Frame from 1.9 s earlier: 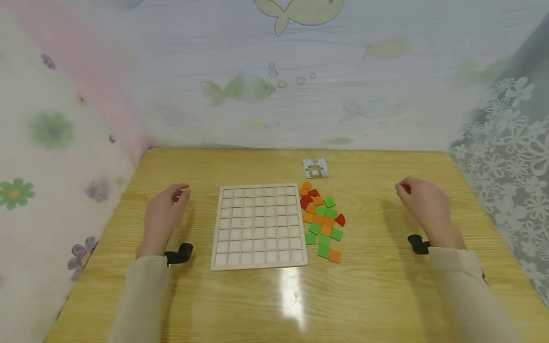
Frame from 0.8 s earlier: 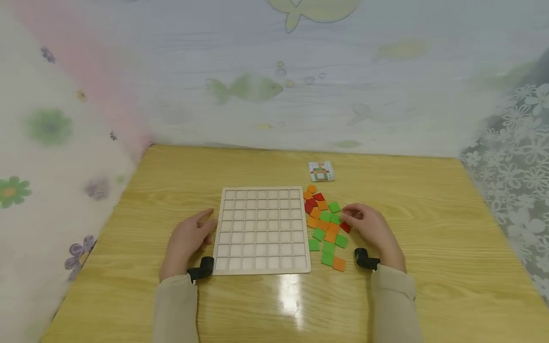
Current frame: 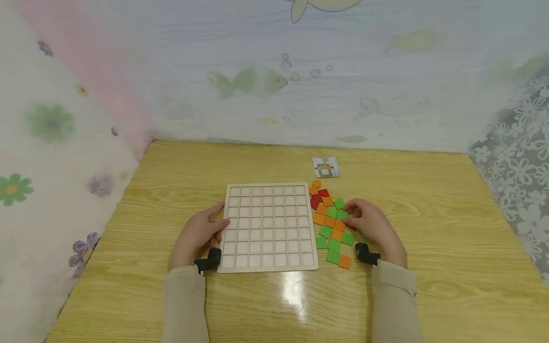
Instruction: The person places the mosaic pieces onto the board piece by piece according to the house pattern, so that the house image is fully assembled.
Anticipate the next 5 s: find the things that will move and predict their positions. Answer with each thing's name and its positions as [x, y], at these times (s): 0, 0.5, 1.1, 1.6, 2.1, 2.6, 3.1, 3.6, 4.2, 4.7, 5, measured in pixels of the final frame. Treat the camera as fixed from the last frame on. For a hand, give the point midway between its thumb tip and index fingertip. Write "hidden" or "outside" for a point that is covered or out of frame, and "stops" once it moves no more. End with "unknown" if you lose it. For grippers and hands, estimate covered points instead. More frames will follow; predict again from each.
green square tile: [342, 214] [343, 211] [340, 204] [313, 207] [306, 204] [291, 209] [267, 221] [251, 235] [243, 248] [242, 254] [240, 255]
right hand: [340, 214] [340, 210] [342, 202] [311, 204] [304, 201] [288, 206] [264, 218] [248, 231] [240, 245] [237, 250] [235, 251]

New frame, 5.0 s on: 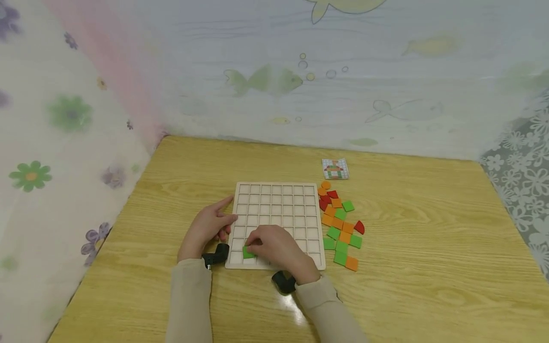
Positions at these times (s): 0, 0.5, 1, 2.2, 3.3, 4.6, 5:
right hand: [243, 248] [246, 252] [248, 253] [284, 220] [332, 204] [345, 206] [345, 207]

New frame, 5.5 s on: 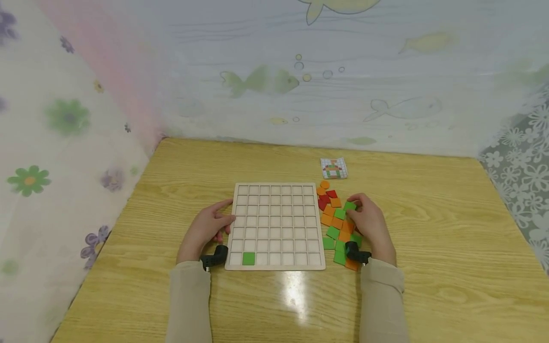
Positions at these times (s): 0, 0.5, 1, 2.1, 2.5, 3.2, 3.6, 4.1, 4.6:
green square tile: [350, 206] [349, 202] [336, 199] [294, 206] [275, 218] [260, 234] [254, 237] [249, 243] [250, 246]
right hand: [345, 204] [344, 198] [332, 195] [291, 205] [272, 216] [255, 231] [250, 234] [245, 241] [247, 243]

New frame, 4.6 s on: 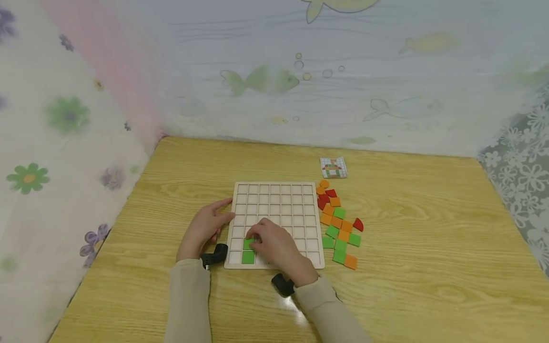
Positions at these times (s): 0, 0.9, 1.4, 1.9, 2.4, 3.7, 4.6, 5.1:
right hand: [246, 242] [255, 231] [279, 217] [297, 209] [312, 206] [337, 210] stops

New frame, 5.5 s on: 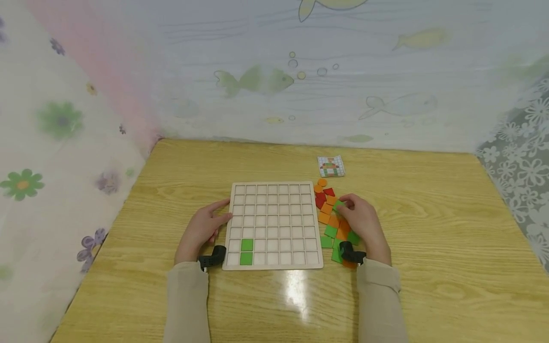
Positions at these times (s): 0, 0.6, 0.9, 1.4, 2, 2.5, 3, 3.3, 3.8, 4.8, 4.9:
green square tile: [337, 206] [327, 205] [322, 204] [301, 209] [288, 216] [277, 222] [265, 228] [260, 231] [249, 229] [247, 233] [247, 233]
right hand: [335, 203] [326, 201] [320, 201] [299, 207] [286, 214] [275, 221] [264, 227] [259, 228] [250, 225] [247, 229] [246, 229]

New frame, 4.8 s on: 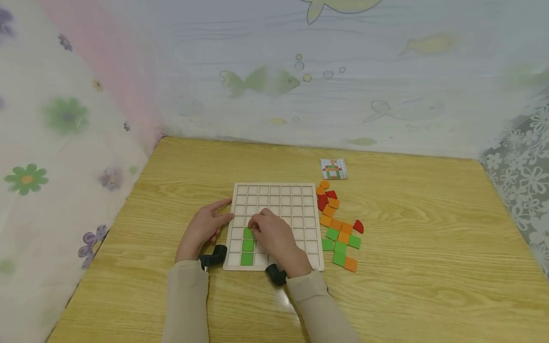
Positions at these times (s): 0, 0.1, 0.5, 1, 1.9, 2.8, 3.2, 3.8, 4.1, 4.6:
orange square tile: [336, 225] [336, 225] [336, 225] [336, 225] [336, 225] [336, 225] [336, 225] [336, 223] [337, 222] [329, 215]
right hand: [248, 229] [248, 229] [246, 231] [262, 229] [298, 221] [328, 214] [330, 221] [330, 223] [329, 222] [322, 213]

